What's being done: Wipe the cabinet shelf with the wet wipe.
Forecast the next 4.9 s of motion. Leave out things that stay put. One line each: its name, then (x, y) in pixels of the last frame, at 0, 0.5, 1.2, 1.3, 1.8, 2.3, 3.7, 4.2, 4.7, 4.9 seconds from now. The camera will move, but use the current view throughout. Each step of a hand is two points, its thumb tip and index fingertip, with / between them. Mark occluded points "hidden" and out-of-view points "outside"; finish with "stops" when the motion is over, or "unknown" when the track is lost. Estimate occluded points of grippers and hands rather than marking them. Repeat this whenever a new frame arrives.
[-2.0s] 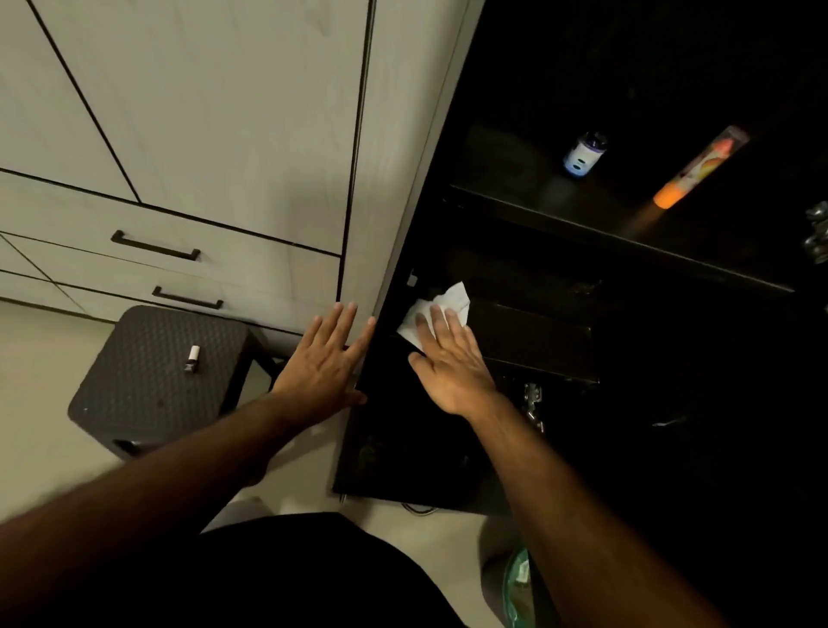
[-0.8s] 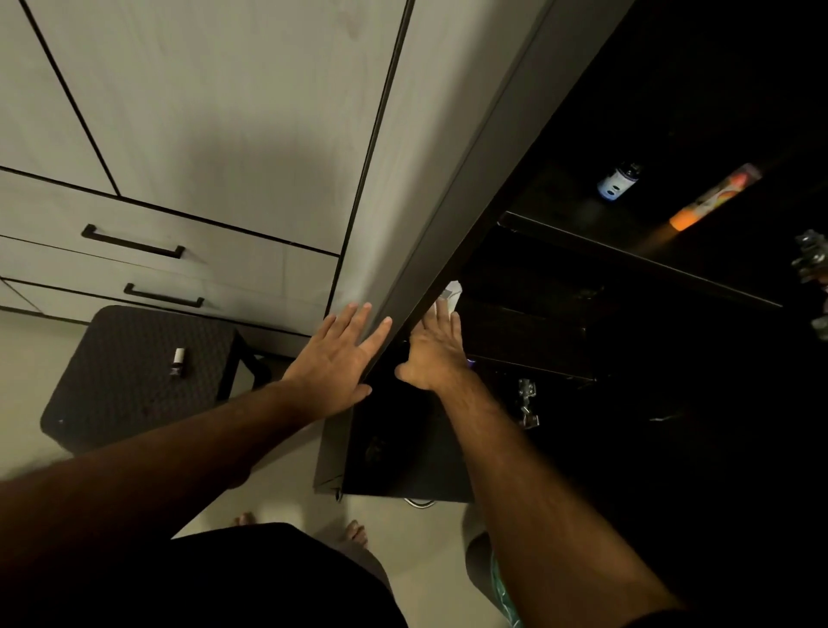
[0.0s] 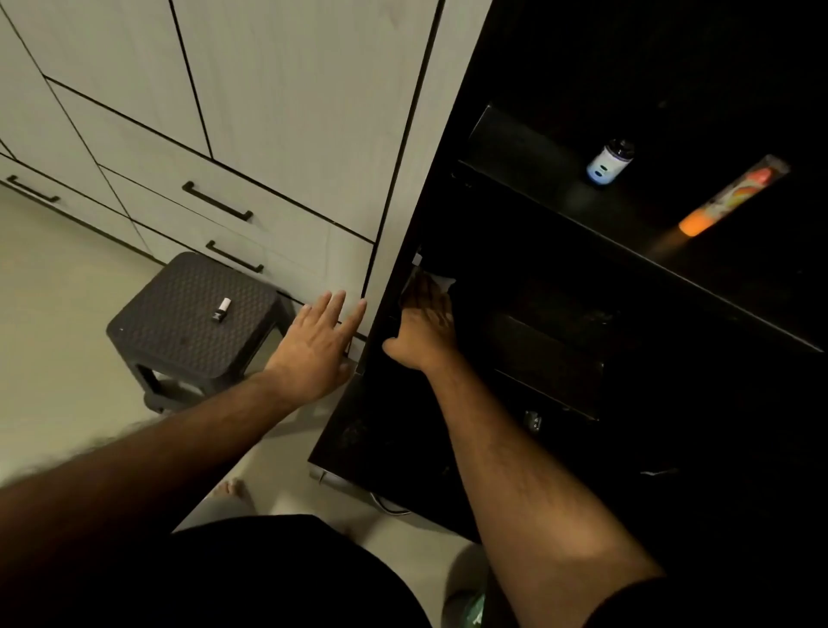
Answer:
white wet wipe: (432, 287) (483, 320) (487, 315) (514, 325) (586, 361) (564, 369) (658, 333) (685, 293) (585, 340) (649, 301)
left hand: (354, 363)/(363, 292) (359, 385)/(374, 314) (412, 408)/(404, 352) (402, 404)/(395, 350) (390, 397)/(392, 339) (425, 399)/(431, 338) (485, 347)/(491, 300) (487, 361)/(473, 313) (486, 358)/(463, 316) (486, 358)/(462, 316)
right hand: (387, 342)/(412, 271) (430, 342)/(473, 310) (452, 326)/(482, 304) (481, 329)/(503, 310) (544, 353)/(577, 352) (528, 373)/(551, 361) (608, 314)/(644, 318) (668, 324)/(676, 311) (590, 347)/(590, 340) (668, 304)/(672, 299)

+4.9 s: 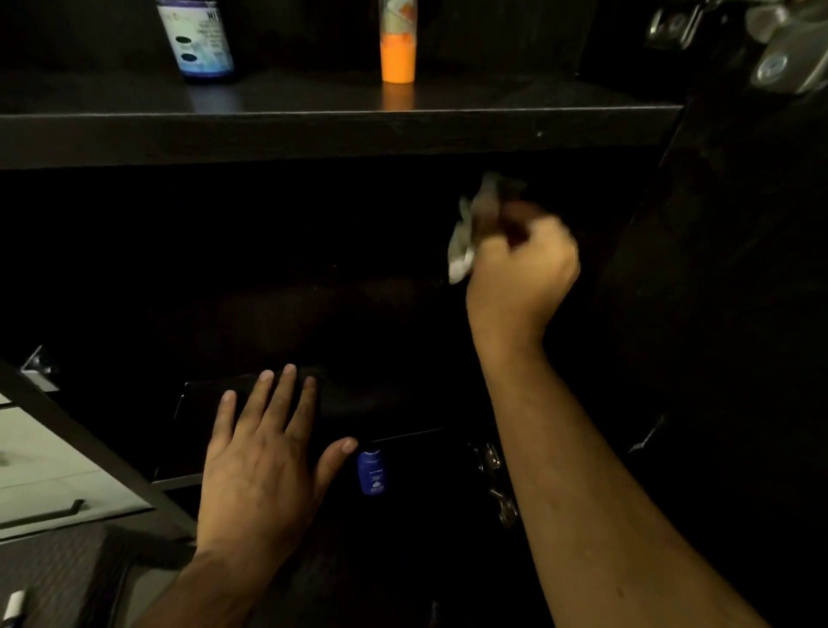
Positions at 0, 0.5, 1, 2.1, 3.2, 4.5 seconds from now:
white wet wipe: (472, 227) (503, 270) (456, 180) (435, 226) (381, 180) (347, 340)
left hand: (348, 434)/(298, 398) (349, 436)/(300, 398) (348, 434)/(301, 398) (348, 434)/(302, 394) (351, 433)/(304, 389) (294, 472)/(233, 405)
right hand: (491, 214)/(493, 207) (430, 295)/(492, 269) (471, 217)/(459, 221) (426, 250)/(446, 251) (392, 158)/(399, 144) (359, 332)/(353, 336)

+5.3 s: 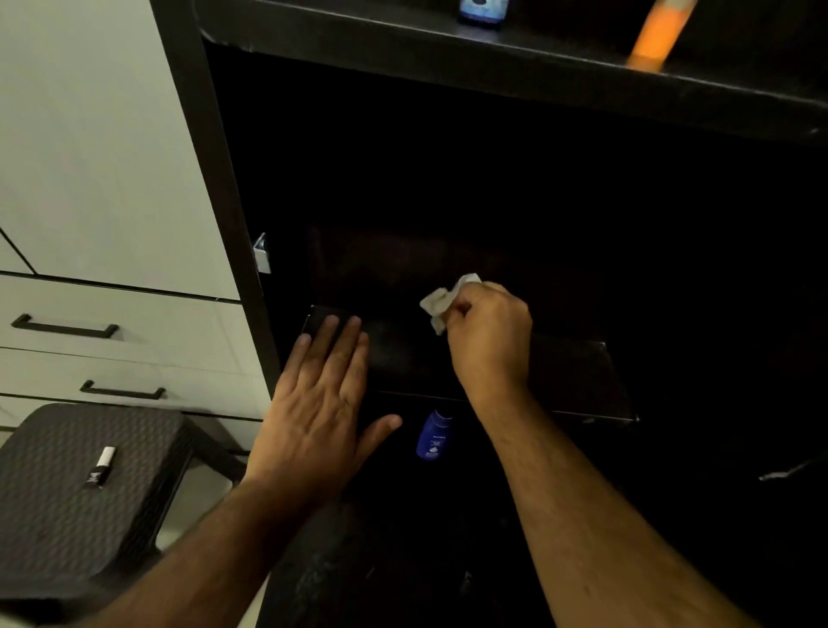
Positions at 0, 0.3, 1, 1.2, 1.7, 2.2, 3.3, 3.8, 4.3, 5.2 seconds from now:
white wet wipe: (445, 299) (471, 147) (424, 296) (438, 164) (396, 297) (399, 115) (344, 130) (368, 289) (343, 106) (318, 282)
left hand: (396, 409)/(357, 336) (396, 408)/(354, 338) (324, 459)/(270, 374) (308, 413)/(238, 326) (285, 359)/(208, 279) (283, 357)/(214, 281) (283, 356)/(217, 283) (284, 358)/(213, 279) stops
right hand: (459, 297)/(451, 309) (477, 144)/(476, 138) (438, 293)/(437, 309) (449, 165)/(454, 161) (411, 299)/(409, 303) (430, 119)/(459, 111) (374, 143)/(375, 133) (380, 283)/(375, 299) (370, 109)/(372, 98) (325, 283)/(316, 286)

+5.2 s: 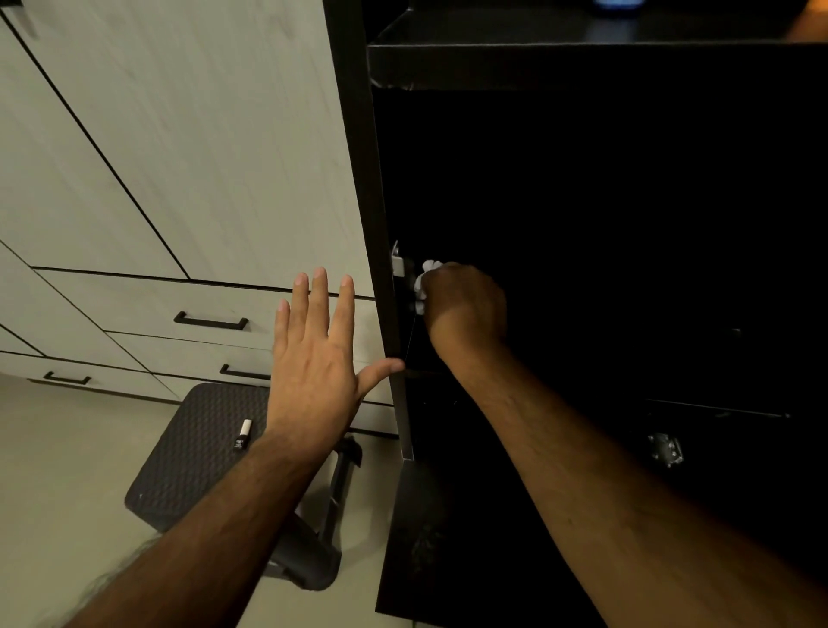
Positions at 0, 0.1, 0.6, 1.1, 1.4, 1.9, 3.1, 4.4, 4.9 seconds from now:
white wet wipe: (426, 278) (421, 284) (427, 281) (432, 276) (424, 294) (424, 320) (406, 206) (395, 218) (388, 312)
left hand: (402, 353)/(341, 278) (400, 352)/(335, 278) (354, 372)/(303, 306) (336, 320)/(314, 264) (333, 304)/(322, 253) (337, 312)/(322, 266) (357, 258)/(310, 190) (305, 238)/(267, 185) (299, 273)/(266, 216)
right hand: (433, 279)/(424, 281) (429, 284)/(430, 281) (409, 322)/(417, 269) (407, 296)/(405, 283) (418, 274)/(422, 280) (412, 402)/(428, 308) (519, 106)/(398, 163) (361, 294)/(414, 174) (397, 342)/(410, 278)

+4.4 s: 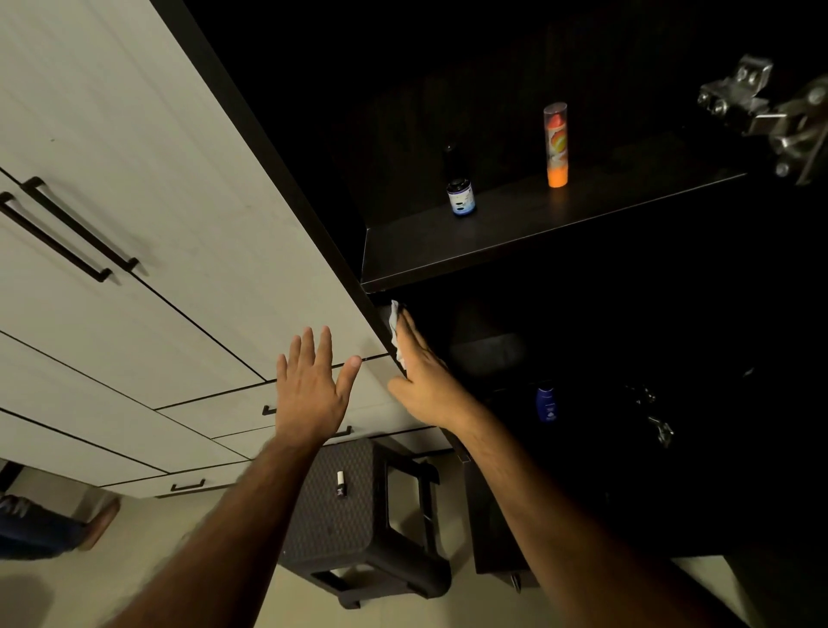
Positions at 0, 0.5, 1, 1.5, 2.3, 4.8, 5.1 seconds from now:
white wet wipe: (396, 330) (411, 374) (427, 389) (500, 377) (638, 336) hidden (610, 435)
left hand: (354, 357)/(320, 327) (357, 376)/(325, 344) (372, 390)/(339, 360) (399, 408)/(364, 376) (459, 426)/(422, 392) (466, 449)/(431, 414) (476, 459)/(439, 421)
right hand: (392, 376)/(397, 304) (421, 391)/(417, 349) (422, 402)/(430, 365) (508, 392)/(501, 356) (647, 378)/(641, 341) (626, 360)/(632, 346) (615, 444)/(624, 444)

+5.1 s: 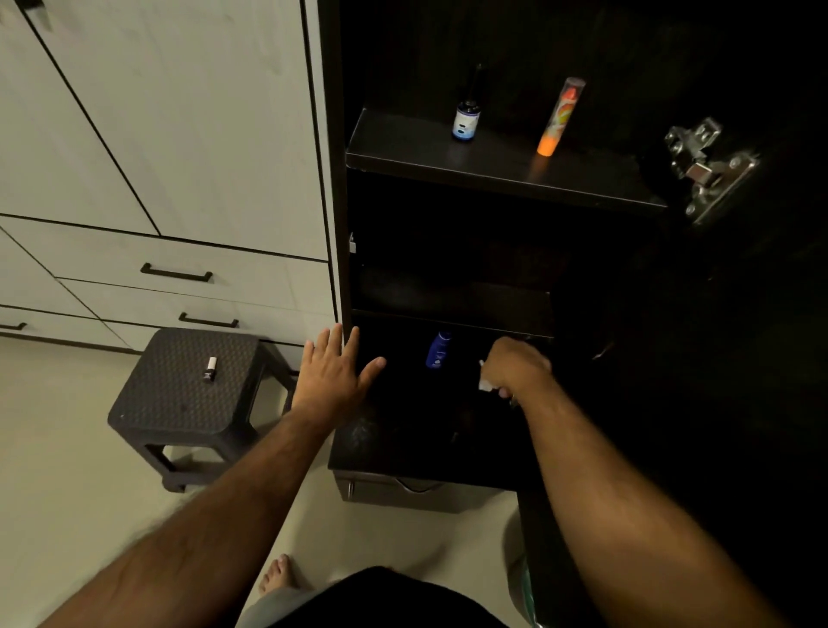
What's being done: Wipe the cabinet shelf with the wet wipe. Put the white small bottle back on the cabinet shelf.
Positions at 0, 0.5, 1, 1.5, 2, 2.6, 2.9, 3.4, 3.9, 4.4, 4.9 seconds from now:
white wet wipe: (486, 378) (400, 376) (304, 377) (215, 394) (194, 397) (183, 393) (187, 388) (191, 386) (189, 380) (171, 382) (171, 382)
small bottle with white cap: (210, 368) (210, 368) (210, 368) (210, 368) (210, 368) (210, 368) (210, 368) (211, 364) (215, 370) (228, 353) (273, 343)
left hand: (380, 359)/(353, 324) (326, 385)/(298, 349) (219, 393)/(204, 358) (122, 397)/(119, 379) (155, 380)/(158, 385) (148, 377)/(146, 376) (154, 376)/(158, 371) (162, 379)/(165, 367) (167, 374)/(168, 366) (167, 364)/(174, 358) (228, 361)/(235, 351)
right hand: (488, 385)/(493, 387) (407, 385)/(402, 383) (284, 387)/(295, 369) (186, 395)/(192, 388) (168, 395)/(170, 397) (168, 384)/(177, 381) (183, 377)/(190, 369) (198, 371)/(202, 368) (203, 375)/(215, 374) (218, 359)/(221, 354) (263, 358)/(273, 350)

